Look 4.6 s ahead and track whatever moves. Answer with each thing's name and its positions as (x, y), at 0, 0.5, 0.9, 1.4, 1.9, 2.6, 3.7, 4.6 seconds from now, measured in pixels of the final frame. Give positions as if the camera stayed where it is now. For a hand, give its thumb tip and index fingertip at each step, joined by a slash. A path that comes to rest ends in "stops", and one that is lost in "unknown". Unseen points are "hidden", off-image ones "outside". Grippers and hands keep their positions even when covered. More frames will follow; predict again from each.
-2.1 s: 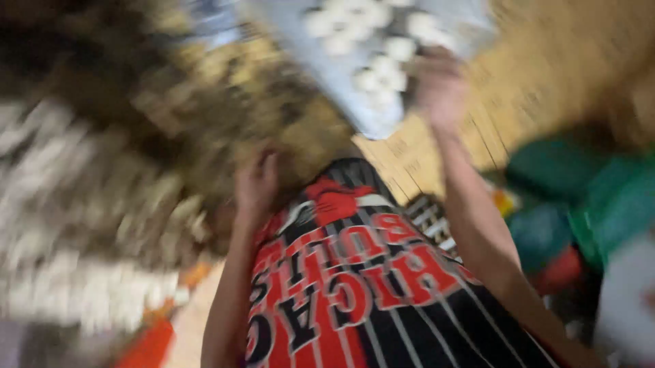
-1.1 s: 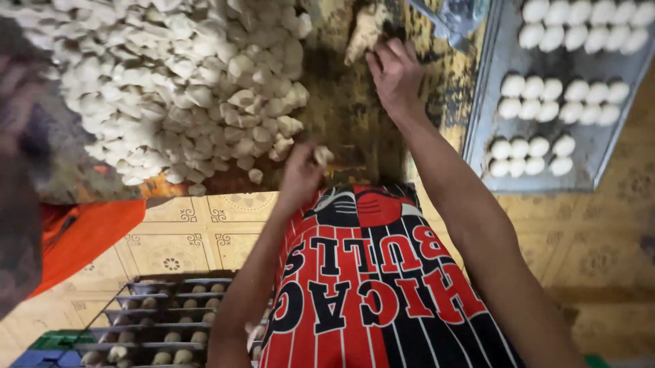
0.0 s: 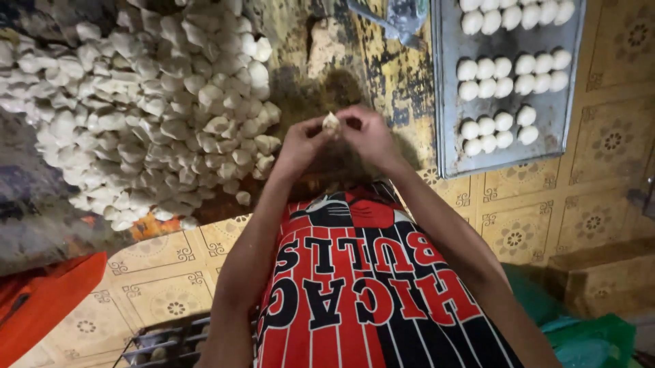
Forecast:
white dough piece: (331, 124) (347, 120) (369, 132) (363, 134) (504, 100) (546, 104) stops
white dough piece: hidden hidden hidden hidden hidden hidden (315, 129) (338, 119)
left hand: (335, 133)/(333, 114) (346, 128)/(346, 113) (367, 138)/(367, 130) (353, 132)/(354, 122) (344, 137)/(346, 127) (274, 116)/(276, 105) (317, 138)/(311, 131) (338, 133)/(338, 116)
right hand: (338, 129)/(334, 116) (354, 125)/(353, 124) (370, 136)/(370, 132) (369, 136)/(368, 128) (507, 121)/(500, 122) (460, 114)/(453, 107) (330, 107)/(327, 109) (348, 126)/(339, 117)

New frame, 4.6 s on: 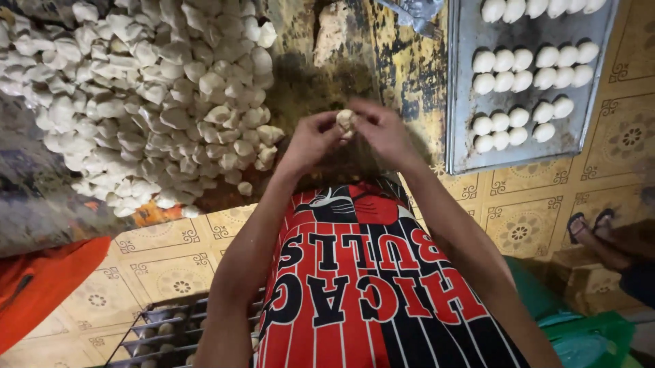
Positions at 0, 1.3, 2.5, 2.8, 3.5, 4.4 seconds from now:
white dough piece: (346, 121) (374, 127) (522, 128) (564, 129) stops
white dough piece: (332, 131) (332, 131) (363, 120) (358, 144) (331, 113) (346, 120)
left hand: (346, 131)/(346, 113) (382, 162)/(385, 127) (365, 131)/(358, 116) (362, 153)/(362, 141) (333, 118)/(330, 112) (346, 130)/(346, 111)
right hand: (356, 124)/(347, 115) (380, 133)/(380, 124) (556, 140)/(562, 126) (381, 78)/(377, 68) (349, 87)/(346, 84) (354, 125)/(348, 106)

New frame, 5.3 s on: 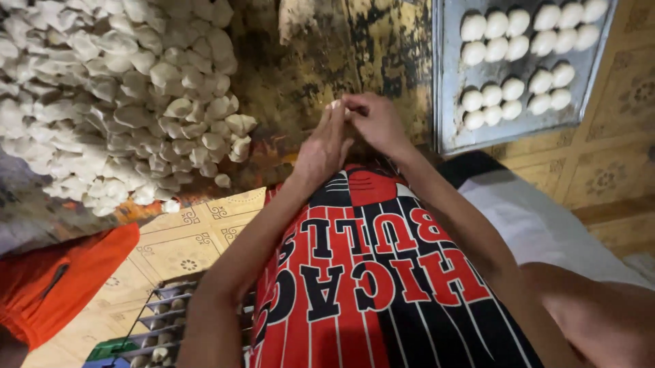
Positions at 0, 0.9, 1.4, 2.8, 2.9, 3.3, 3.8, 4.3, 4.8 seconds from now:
white dough piece: (335, 105) (491, 84) (574, 72) stops
white dough piece: hidden hidden hidden (291, 85) (298, 79) (311, 98) (327, 105) (346, 118) (344, 118)
left hand: (352, 138)/(345, 105) (330, 123)/(335, 96) (197, 76)/(197, 60) (294, 100)/(285, 82) (303, 87)/(298, 75) (321, 107)/(314, 90) (328, 110)/(328, 98) (344, 121)/(346, 113) (327, 110)/(328, 79)
right hand: (345, 113)/(343, 106) (587, 88)/(582, 81) (541, 91)/(541, 73) (317, 64)/(314, 70) (317, 87)/(309, 73) (315, 110)/(307, 91) (336, 122)/(328, 107) (350, 118)/(347, 113) (351, 118)/(354, 112)

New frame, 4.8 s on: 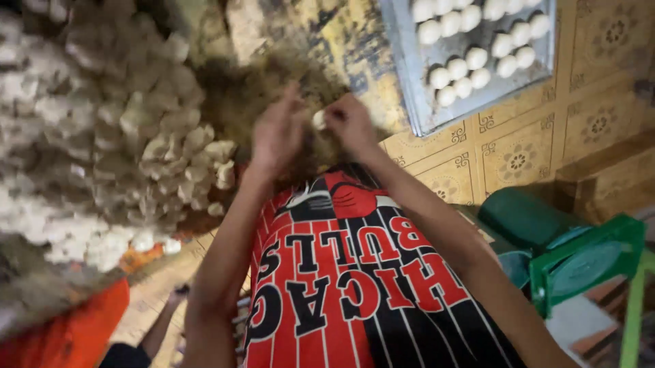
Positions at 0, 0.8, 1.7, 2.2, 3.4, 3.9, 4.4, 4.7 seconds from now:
white dough piece: (320, 120) (570, 28) (550, 41) (541, 47) stops
left hand: (301, 115)/(294, 86) (445, 69)/(458, 54) (505, 56)/(517, 32) (395, 74)/(399, 52) (424, 93)/(403, 66) (447, 81)/(419, 56) (450, 89)/(423, 63) (442, 88)/(416, 61)
right hand: (327, 118)/(329, 112) (571, 40)/(578, 27) (541, 39)/(558, 10) (412, 9)/outside outside outside outside outside

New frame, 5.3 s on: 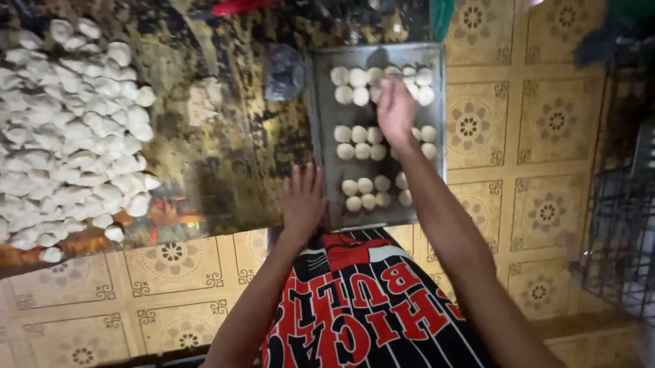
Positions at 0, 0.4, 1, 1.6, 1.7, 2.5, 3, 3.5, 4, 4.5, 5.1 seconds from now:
metal fork: (401, 78) (380, 87) (407, 132) (456, 137) (467, 138) (420, 153) (370, 153) (395, 190) (438, 190) (467, 204) (433, 219)
left hand: (327, 200)/(321, 168) (322, 199)/(316, 169) (332, 201)/(323, 170) (345, 198)/(333, 171) (346, 200)/(333, 173) (333, 198)/(324, 168) (324, 202)/(316, 173) (331, 201)/(322, 173) (346, 203)/(335, 176) (347, 200)/(336, 174) (333, 199)/(326, 169)
right hand: (385, 80)/(387, 86) (354, 96)/(354, 99) (393, 135)/(392, 140) (446, 139)/(442, 146) (451, 146)/(448, 148) (407, 159)/(405, 163) (348, 157)/(350, 166) (379, 193)/(375, 192) (435, 193)/(428, 191) (461, 207)/(455, 206) (411, 213)/(404, 209)

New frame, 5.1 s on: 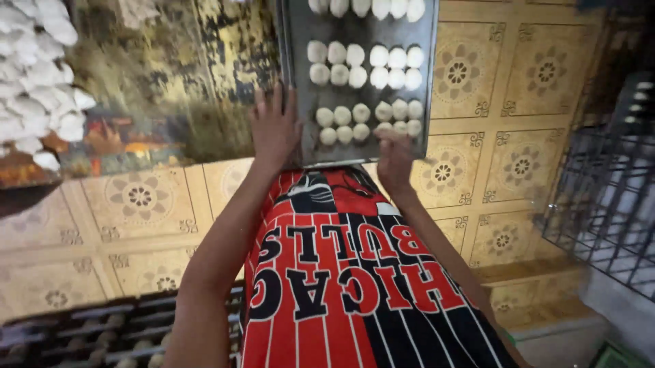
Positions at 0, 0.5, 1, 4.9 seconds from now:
metal fork: (407, 149) (335, 136) (443, 145) (570, 288)
left hand: (301, 125)/(292, 88) (294, 128)/(285, 90) (287, 144)/(289, 126) (574, 272)/(566, 264)
right hand: (384, 139)/(376, 135) (323, 137)/(324, 149) (429, 156)/(429, 153) (558, 303)/(555, 300)

